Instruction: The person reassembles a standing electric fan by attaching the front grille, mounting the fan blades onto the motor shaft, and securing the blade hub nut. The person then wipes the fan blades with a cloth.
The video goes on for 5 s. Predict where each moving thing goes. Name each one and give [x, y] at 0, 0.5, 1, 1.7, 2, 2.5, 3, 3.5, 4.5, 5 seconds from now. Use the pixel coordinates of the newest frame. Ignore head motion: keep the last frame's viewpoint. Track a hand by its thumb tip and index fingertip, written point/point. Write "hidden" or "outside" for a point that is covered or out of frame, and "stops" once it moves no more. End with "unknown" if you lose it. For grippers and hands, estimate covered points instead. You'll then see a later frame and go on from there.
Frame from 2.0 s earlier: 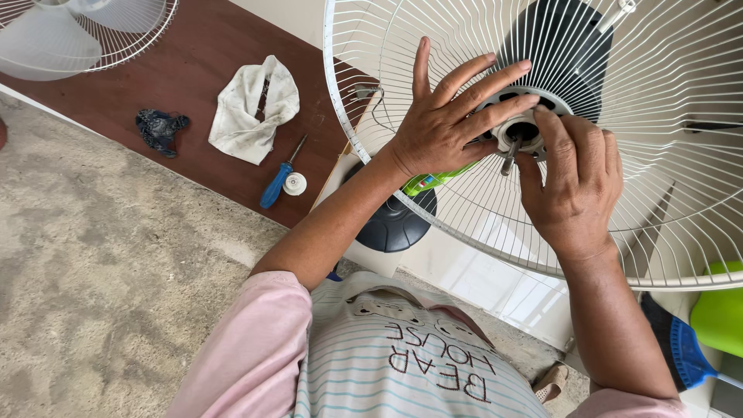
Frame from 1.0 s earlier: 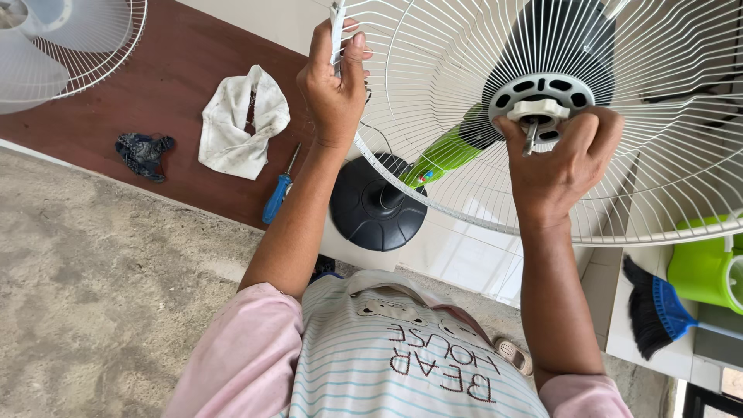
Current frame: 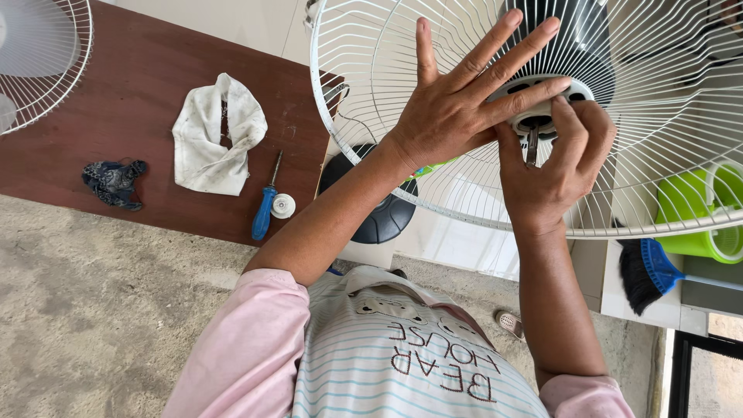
white wire rear fan grille: [546, 75] [546, 80] [541, 78] [536, 81] [534, 81] [534, 90] [536, 85] [534, 90] [537, 95] [538, 95]
white plastic grille lock nut: [536, 118] [532, 114] [525, 117] [522, 116] [521, 117] [518, 125] [524, 117] [521, 120] stops
left hand: [507, 90]/[557, 93] [514, 111]/[555, 86] [509, 112]/[556, 85] [504, 114]/[546, 85] [509, 136]/[545, 85] [507, 114]/[529, 110] [505, 108]/[541, 114] [511, 112]/[552, 76] [504, 126]/[533, 90] [490, 170]/[529, 91]
right hand: [499, 128]/[555, 105] [504, 135]/[537, 96] [524, 129]/[525, 103] [521, 135]/[527, 93] [515, 135]/[545, 103] [536, 147]/[541, 112] [543, 150]/[562, 121] [534, 143]/[548, 119] [530, 160]/[550, 138] [521, 153]/[563, 117]

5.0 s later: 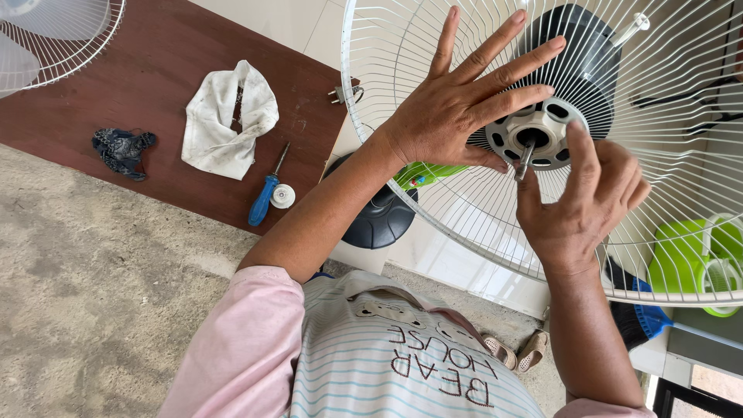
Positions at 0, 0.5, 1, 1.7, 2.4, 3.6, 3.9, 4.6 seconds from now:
white plastic grille lock nut: [534, 135] [532, 134] [529, 135] [529, 137] [530, 145] [524, 145] stops
left hand: [501, 176]/[548, 100] [498, 156]/[550, 98] [503, 155]/[553, 96] [504, 158]/[552, 101] [507, 176]/[555, 111] [509, 169]/[512, 127] [525, 170]/[511, 121] [512, 183]/[527, 131]
right hand: [532, 164]/[576, 131] [575, 188]/[562, 174] [576, 179]/[553, 185] [541, 160]/[562, 141] [563, 174]/[564, 129] [533, 168]/[555, 157] [539, 172]/[547, 138] [515, 171]/[548, 154]

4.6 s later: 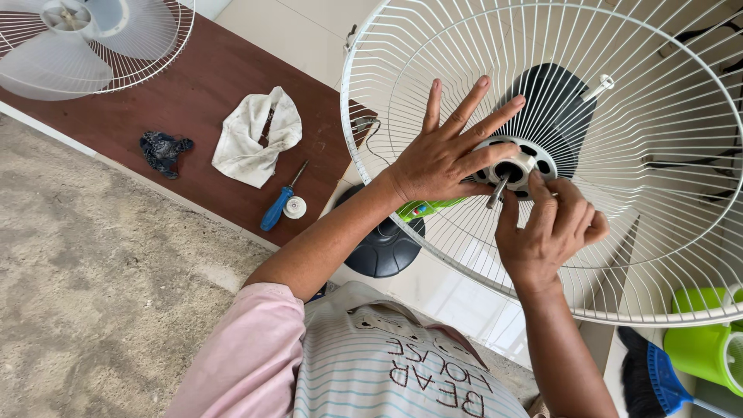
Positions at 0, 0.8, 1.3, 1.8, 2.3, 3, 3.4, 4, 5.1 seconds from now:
white wire rear fan grille: [540, 142] [537, 134] [533, 133] [536, 136] [537, 138] [536, 138] [547, 139] [552, 141] [565, 146]
left hand: [502, 201]/[515, 152] [501, 189]/[511, 143] [493, 180]/[490, 143] [490, 171]/[503, 148] [473, 154]/[486, 135] [354, 96]/[335, 64] [368, 49]/[365, 11] [381, 50]/[381, 8] [409, 39]/[415, 7]
right hand: [506, 191]/[534, 174] [504, 175]/[523, 170] [506, 177]/[521, 152] [506, 181]/[527, 164] [493, 181]/[529, 159] [497, 176]/[528, 160] [501, 178]/[534, 160] [502, 181]/[539, 163] [502, 180]/[527, 156]

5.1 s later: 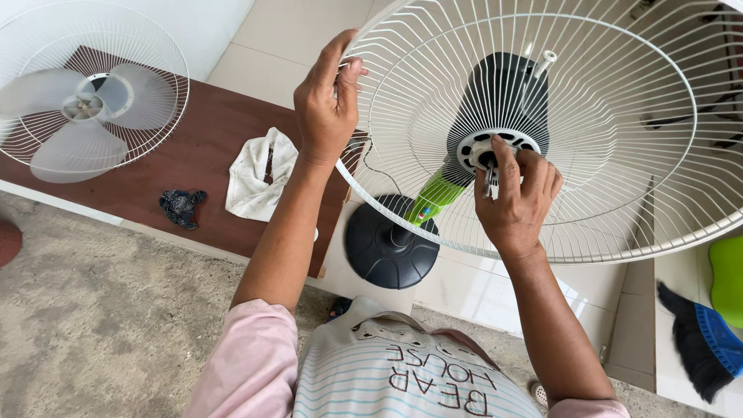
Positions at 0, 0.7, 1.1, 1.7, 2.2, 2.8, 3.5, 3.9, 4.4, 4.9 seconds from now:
left hand: [356, 57]/[353, 29] [350, 87]/[348, 61] [353, 78]/[349, 48] [335, 88]/[331, 63] [338, 101]/[341, 94] [340, 98]/[344, 93] [343, 100]/[341, 88] [442, 158]/[446, 136] [483, 173]/[495, 142] [482, 170]/[497, 145]
right hand: [484, 166]/[497, 139] [486, 168]/[501, 138] [489, 169]/[496, 137] [500, 184]/[513, 153] [472, 181]/[484, 148] [469, 166]/[511, 143] [482, 170]/[543, 144] [494, 174]/[546, 154] [518, 178]/[535, 161] [481, 179]/[534, 160]

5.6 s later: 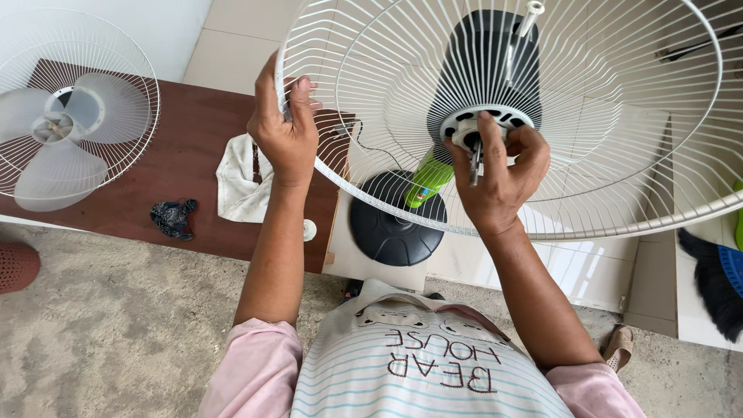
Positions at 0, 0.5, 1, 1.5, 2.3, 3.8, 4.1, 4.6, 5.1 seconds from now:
white wire rear fan grille: [509, 99] [516, 96] [509, 98] [503, 98] [499, 90] [509, 90] [518, 95] [539, 104] [541, 108]
white plastic grille lock nut: [477, 136] [486, 135] [478, 134] [478, 134] [478, 134] [504, 133] [518, 141] stops
left hand: [302, 78]/[281, 49] [309, 70]/[296, 42] [299, 78]/[285, 53] [292, 91]/[279, 69] [401, 139]/[404, 124] [446, 137]/[483, 119] [332, 117]/[318, 101] [335, 128]/[351, 120] [334, 125]/[348, 118]
right hand: [450, 145]/[486, 114] [511, 162]/[496, 130] [514, 159]/[562, 142] [536, 153]/[557, 143] [538, 139]/[547, 143] [543, 136]/[550, 140] [553, 143]/[560, 143] [515, 165]/[573, 155] [476, 143]/[514, 125]

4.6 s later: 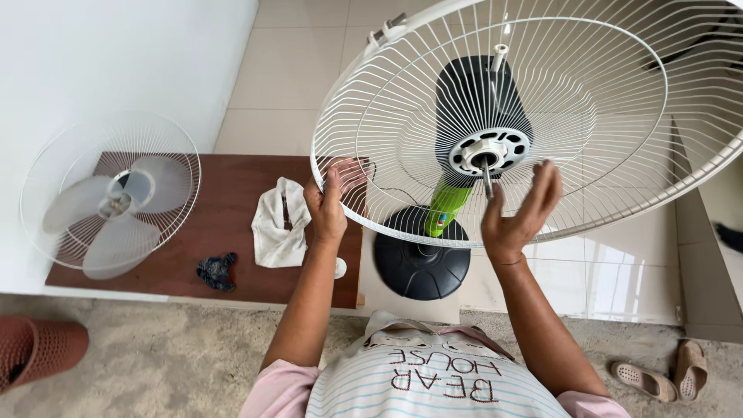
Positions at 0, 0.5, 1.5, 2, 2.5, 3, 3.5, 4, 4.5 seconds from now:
white plastic grille lock nut: [483, 156] [478, 155] [474, 149] [483, 150] [487, 147] [494, 151] [490, 158] [486, 153] [468, 149]
left hand: [334, 170]/[347, 161] [332, 167]/[344, 160] [327, 168]/[339, 161] [336, 166]/[347, 161] [335, 164]/[346, 158] [339, 164]/[349, 159] [337, 168]/[346, 163] [330, 157]/[339, 152] [327, 146]/[339, 143]
right hand: [501, 177]/[548, 159] [460, 163]/[487, 142] [462, 161]/[484, 141] [473, 168]/[507, 145] [465, 161]/[508, 140] [467, 169]/[521, 144] [477, 175]/[484, 149] [465, 167]/[497, 145] [458, 164]/[492, 142]

